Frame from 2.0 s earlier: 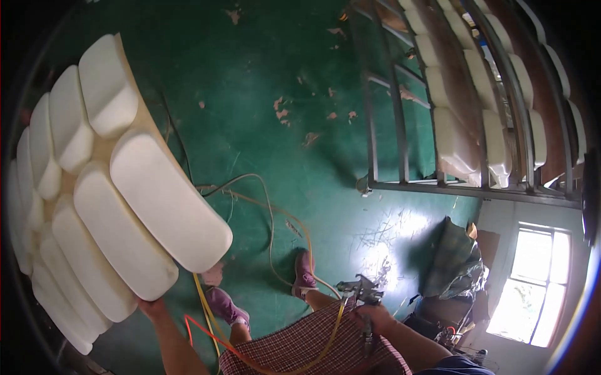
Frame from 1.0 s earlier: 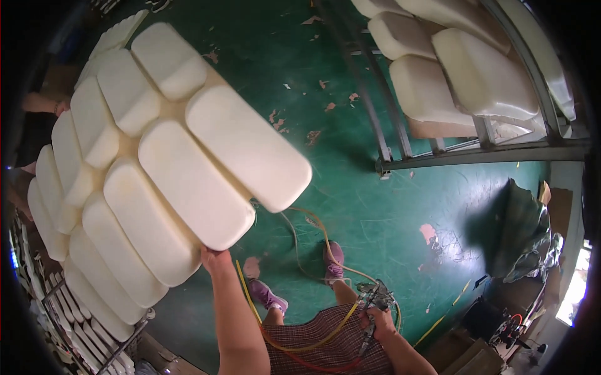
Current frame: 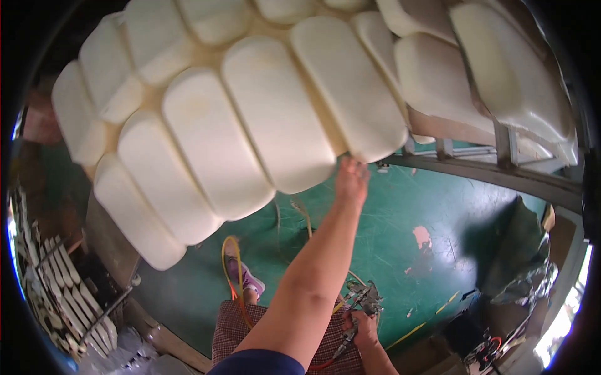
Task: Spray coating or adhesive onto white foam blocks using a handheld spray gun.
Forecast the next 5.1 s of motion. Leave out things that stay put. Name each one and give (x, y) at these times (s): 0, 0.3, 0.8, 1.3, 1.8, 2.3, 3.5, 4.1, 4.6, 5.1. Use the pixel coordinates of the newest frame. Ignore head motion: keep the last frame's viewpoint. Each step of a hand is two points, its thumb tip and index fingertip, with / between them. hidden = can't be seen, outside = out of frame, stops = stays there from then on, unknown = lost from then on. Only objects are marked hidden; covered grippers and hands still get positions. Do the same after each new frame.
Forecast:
panel of white foam blocks: (216, 103) (137, 90) (137, 90) (137, 90) hidden hidden hidden hidden hidden hidden
metal spray gun: (362, 305) (336, 299) (107, 362) hidden hidden (83, 371) (87, 368) (89, 361) (98, 361) (98, 364)
yellow and orange hoses: (239, 300) (288, 339) (203, 356) outside outside outside outside outside (104, 369) (105, 370)
left hand: (352, 157)/(352, 153) (309, 239)/(317, 237) (188, 356)/(210, 348) outside outside outside outside (96, 354)/(94, 354) (107, 367)/(105, 367) (105, 364)/(105, 364)
right hand: (355, 313)/(351, 310) (331, 317)/(327, 300) (107, 366)/(110, 356) unknown

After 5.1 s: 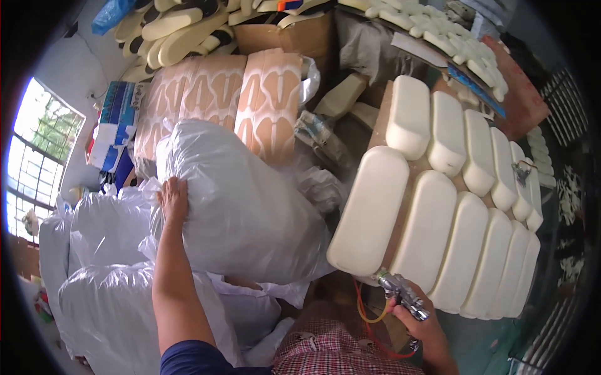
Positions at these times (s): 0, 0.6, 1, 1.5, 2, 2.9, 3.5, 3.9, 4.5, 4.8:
metal spray gun: (405, 298) (479, 345) (492, 331) (469, 350) outside (509, 358) (515, 370) (517, 374) (529, 361) (541, 345)
yellow and orange hoses: (369, 323) (401, 355) (405, 367) outside outside outside outside outside outside outside
tied white sack: (235, 206) (254, 199) (262, 204) stops
left hand: (183, 182)/(175, 177) (229, 199)/(206, 177) (367, 291)/(365, 278) (343, 358)/(336, 362) outside outside outside outside outside outside
right hand: (396, 309)/(401, 280) (471, 359)/(483, 327) (482, 343)/(485, 327) (473, 353)/(460, 346) outside/(476, 374) (498, 370)/(508, 346) outside/(506, 370) outside/(510, 374) (522, 368)/(529, 355) (534, 352)/(540, 339)

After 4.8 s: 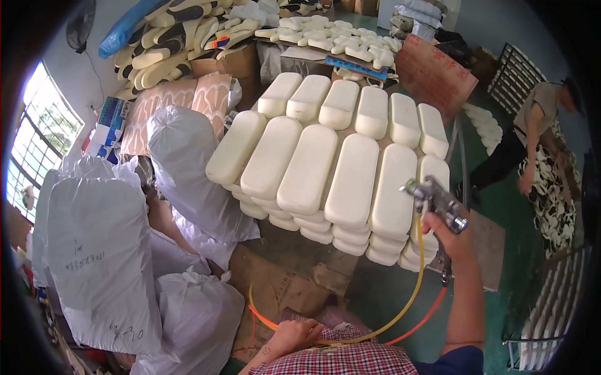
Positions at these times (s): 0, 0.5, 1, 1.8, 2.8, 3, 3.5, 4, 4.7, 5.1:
metal spray gun: (439, 206) (421, 271) (452, 274) (441, 309) (498, 272) (487, 291) (496, 283) (517, 264) stops
yellow and orange hoses: (355, 341) (367, 358) outside outside (394, 372) (417, 370) (440, 362) (443, 355) stops
left hand: (322, 330)/(316, 327) (323, 342)/(317, 339) (322, 360)/(315, 358) (318, 358)/(312, 355) (347, 357)/(338, 355) (366, 354)/(356, 353) (391, 353)/(380, 353) (396, 351)/(385, 352) (398, 349)/(387, 349) (401, 351)/(390, 350)
right hand: (430, 218)/(428, 198) (415, 285)/(413, 256) (442, 285)/(444, 268) (433, 316)/(435, 294) (491, 274)/(489, 273) (482, 295)/(484, 274) (488, 295)/(491, 274) (511, 269)/(512, 258) stops

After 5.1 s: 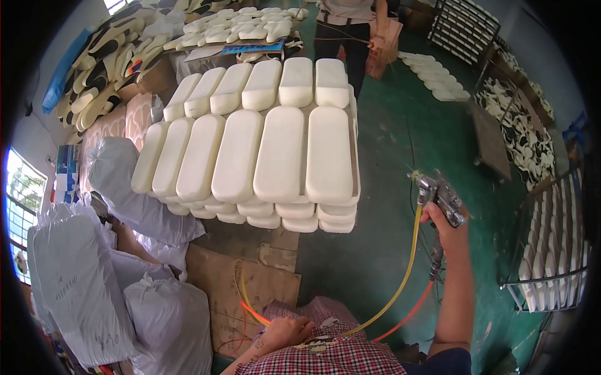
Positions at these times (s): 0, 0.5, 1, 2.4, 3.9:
metal spray gun: (439, 200) (431, 252) (429, 284) (434, 231) (404, 262)
yellow and orange hoses: (355, 332) (368, 341) (361, 360) (361, 340) (386, 335)
left hand: (313, 327)/(304, 326) (312, 327)/(305, 326) (305, 337)/(298, 336) (302, 323)/(294, 323) (307, 321)/(303, 318)
right hand: (429, 208)/(429, 192) (425, 263)/(427, 238) (418, 293)/(426, 266) (423, 243)/(431, 219) (396, 273)/(404, 249)

